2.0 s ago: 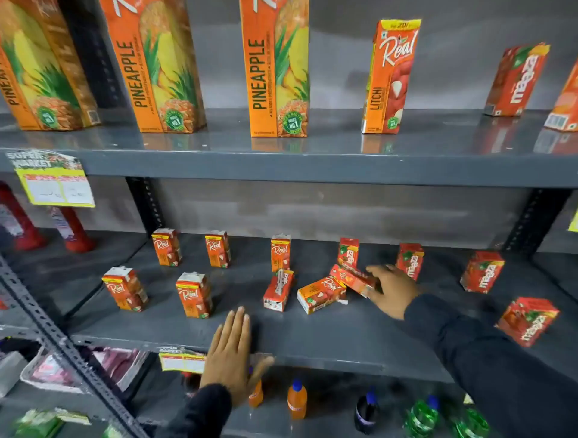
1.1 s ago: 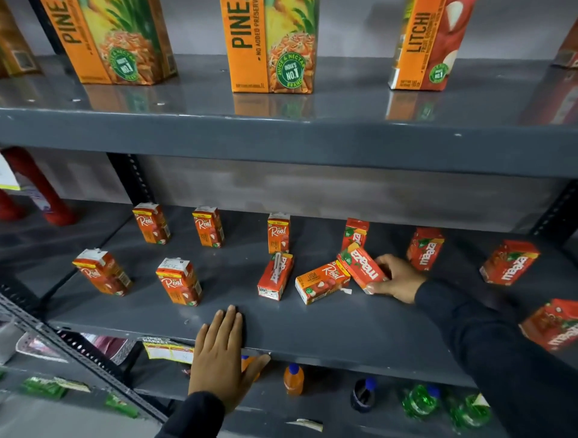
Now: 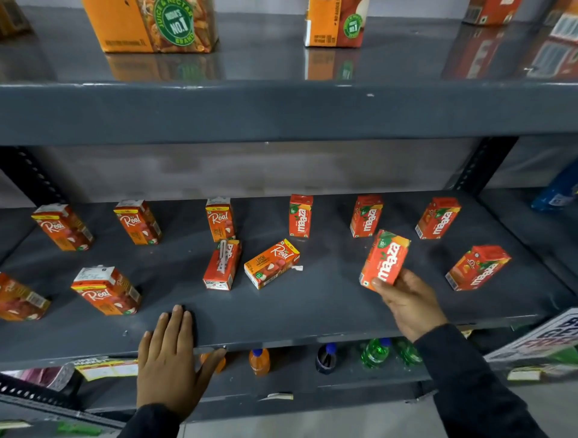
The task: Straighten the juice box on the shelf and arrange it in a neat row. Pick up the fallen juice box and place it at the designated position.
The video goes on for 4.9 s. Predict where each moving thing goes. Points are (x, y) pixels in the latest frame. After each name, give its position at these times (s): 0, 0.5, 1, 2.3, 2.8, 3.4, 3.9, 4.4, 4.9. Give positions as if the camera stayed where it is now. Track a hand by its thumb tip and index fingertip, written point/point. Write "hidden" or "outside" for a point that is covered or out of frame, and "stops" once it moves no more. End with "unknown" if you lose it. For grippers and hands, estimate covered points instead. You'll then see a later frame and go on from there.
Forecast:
red Maaza juice box: (385, 260) (390, 260) (393, 265) (383, 276) stops
small orange Real juice box: (272, 263) (272, 263) (272, 263) (272, 263) (267, 261) (288, 269) (299, 291) (264, 283) (205, 290)
left hand: (222, 350)/(187, 324) (222, 352)/(187, 321) (221, 351)/(186, 321) (216, 350)/(186, 323) (209, 352)/(186, 322) (210, 351)/(186, 321) (211, 350)/(186, 320) (181, 355)/(171, 329) (174, 386)/(157, 337)
right hand: (373, 283)/(376, 271) (380, 279)/(388, 270) (387, 284)/(389, 274) (329, 309)/(340, 291) (243, 278)/(299, 242) (282, 285)/(311, 249) (283, 302)/(292, 272) (247, 315)/(255, 273) (194, 312)/(204, 278)

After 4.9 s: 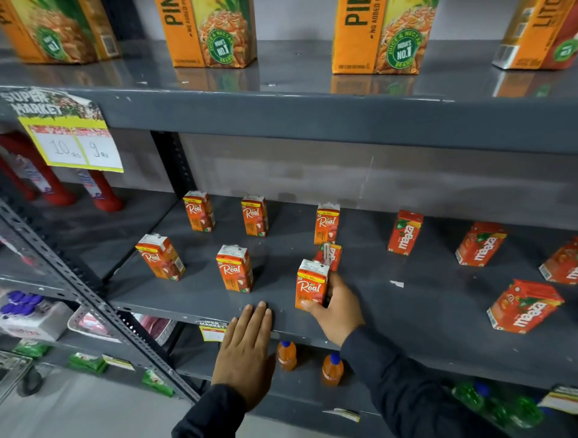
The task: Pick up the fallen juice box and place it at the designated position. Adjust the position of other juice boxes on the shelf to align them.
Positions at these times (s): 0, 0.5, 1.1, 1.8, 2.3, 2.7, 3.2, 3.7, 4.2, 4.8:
red Maaza juice box: (331, 256) (331, 256) (345, 274) (430, 297) (415, 290) (415, 290) (415, 290) (415, 290) (417, 290) (423, 291)
left hand: (274, 367)/(265, 319) (278, 370)/(265, 317) (282, 374)/(266, 320) (293, 358)/(268, 308) (296, 355)/(268, 305) (294, 357)/(267, 305) (291, 353)/(265, 306) (292, 354)/(265, 307) (292, 355)/(266, 307) (290, 364)/(268, 312)
right hand: (302, 303)/(313, 274) (324, 285)/(343, 263) (336, 276)/(352, 274) (426, 320)/(421, 292) (407, 309)/(414, 288) (449, 245)/(465, 225) (413, 222)/(402, 212) (415, 226)/(402, 212) (427, 294)/(408, 259) (438, 272)/(430, 229)

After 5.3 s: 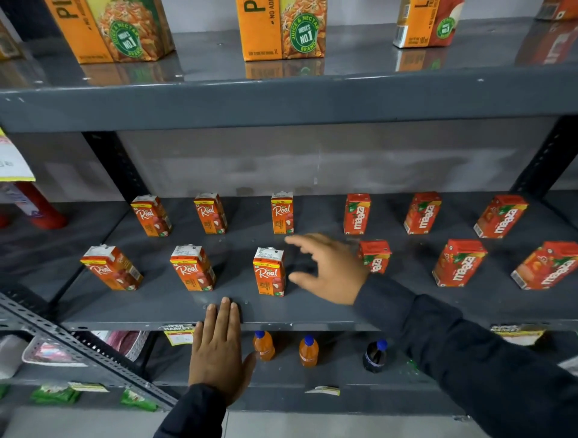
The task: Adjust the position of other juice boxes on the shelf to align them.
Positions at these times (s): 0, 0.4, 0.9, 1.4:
small orange Real juice box: (269, 271) (276, 270) (289, 262) (286, 265)
right hand: (292, 275)/(287, 236) (279, 277)/(272, 238) (295, 283)/(300, 245) (292, 286)/(297, 256)

